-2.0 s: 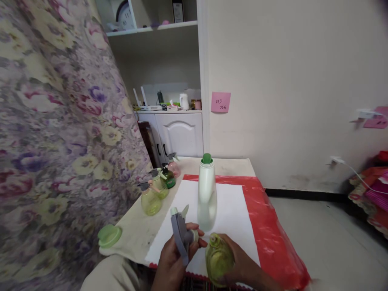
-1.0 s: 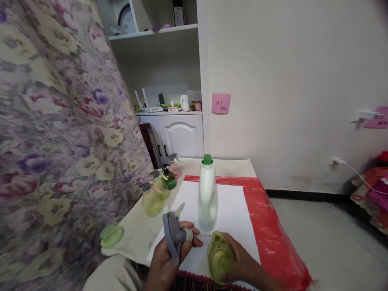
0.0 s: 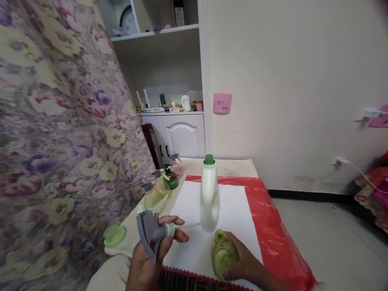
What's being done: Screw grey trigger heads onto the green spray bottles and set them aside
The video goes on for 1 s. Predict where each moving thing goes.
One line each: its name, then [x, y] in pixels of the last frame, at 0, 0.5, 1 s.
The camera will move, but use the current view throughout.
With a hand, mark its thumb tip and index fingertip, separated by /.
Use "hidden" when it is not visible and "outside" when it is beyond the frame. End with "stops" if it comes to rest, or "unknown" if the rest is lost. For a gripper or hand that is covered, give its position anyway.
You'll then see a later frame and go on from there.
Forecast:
grey trigger spray head: [151, 233] [179, 223] [177, 226]
right hand: [226, 284]/[218, 236] [226, 283]/[218, 237] [225, 270]/[222, 230]

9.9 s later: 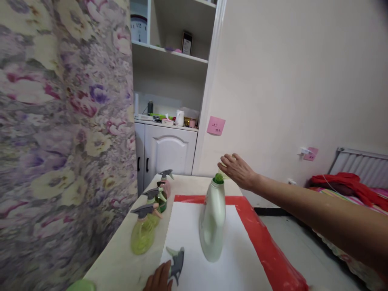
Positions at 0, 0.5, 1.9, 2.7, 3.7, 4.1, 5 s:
translucent green spray bottle: [226, 173] [227, 175] [243, 258] [240, 290] outside stops
grey trigger spray head: [177, 264] [177, 264] [177, 264] [190, 236] [224, 254] [227, 261] [223, 260]
right hand: [229, 171]/[221, 166] [233, 175]/[223, 171] [244, 270]/[241, 243] outside/[234, 263] outside/[231, 269] outside/[231, 269] outside/[234, 269]

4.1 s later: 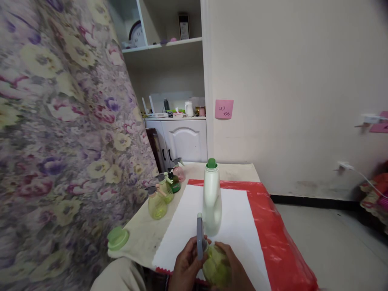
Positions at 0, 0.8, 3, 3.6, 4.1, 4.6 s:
translucent green spray bottle: [216, 265] [216, 265] [211, 258] [213, 258] [216, 252] [217, 262]
grey trigger spray head: [200, 236] [199, 235] [185, 230] [185, 233] [184, 233] [191, 233]
left hand: [208, 252]/[208, 240] [209, 248]/[208, 240] [194, 240]/[197, 232] [195, 242]/[198, 233] [197, 238]/[199, 233] [201, 243]/[205, 235]
right hand: outside/[215, 244] [213, 290]/[216, 244] [224, 275]/[217, 245] [226, 248]/[209, 246] [221, 273]/[226, 236] [230, 249]/[212, 247]

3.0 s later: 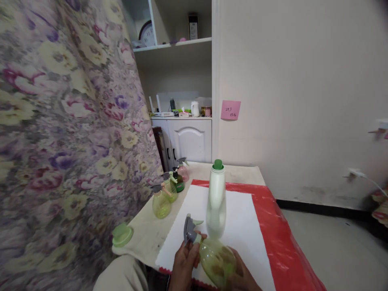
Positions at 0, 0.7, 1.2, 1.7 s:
translucent green spray bottle: [217, 261] [219, 261] [222, 255] [223, 266]
grey trigger spray head: [190, 230] [190, 234] [190, 234] [197, 234]
left hand: [200, 242]/[202, 234] [201, 243]/[204, 234] [203, 239]/[205, 234] [208, 245]/[211, 236]
right hand: [231, 280]/[222, 248] [233, 252]/[214, 248] [227, 278]/[232, 239] [237, 253]/[218, 250]

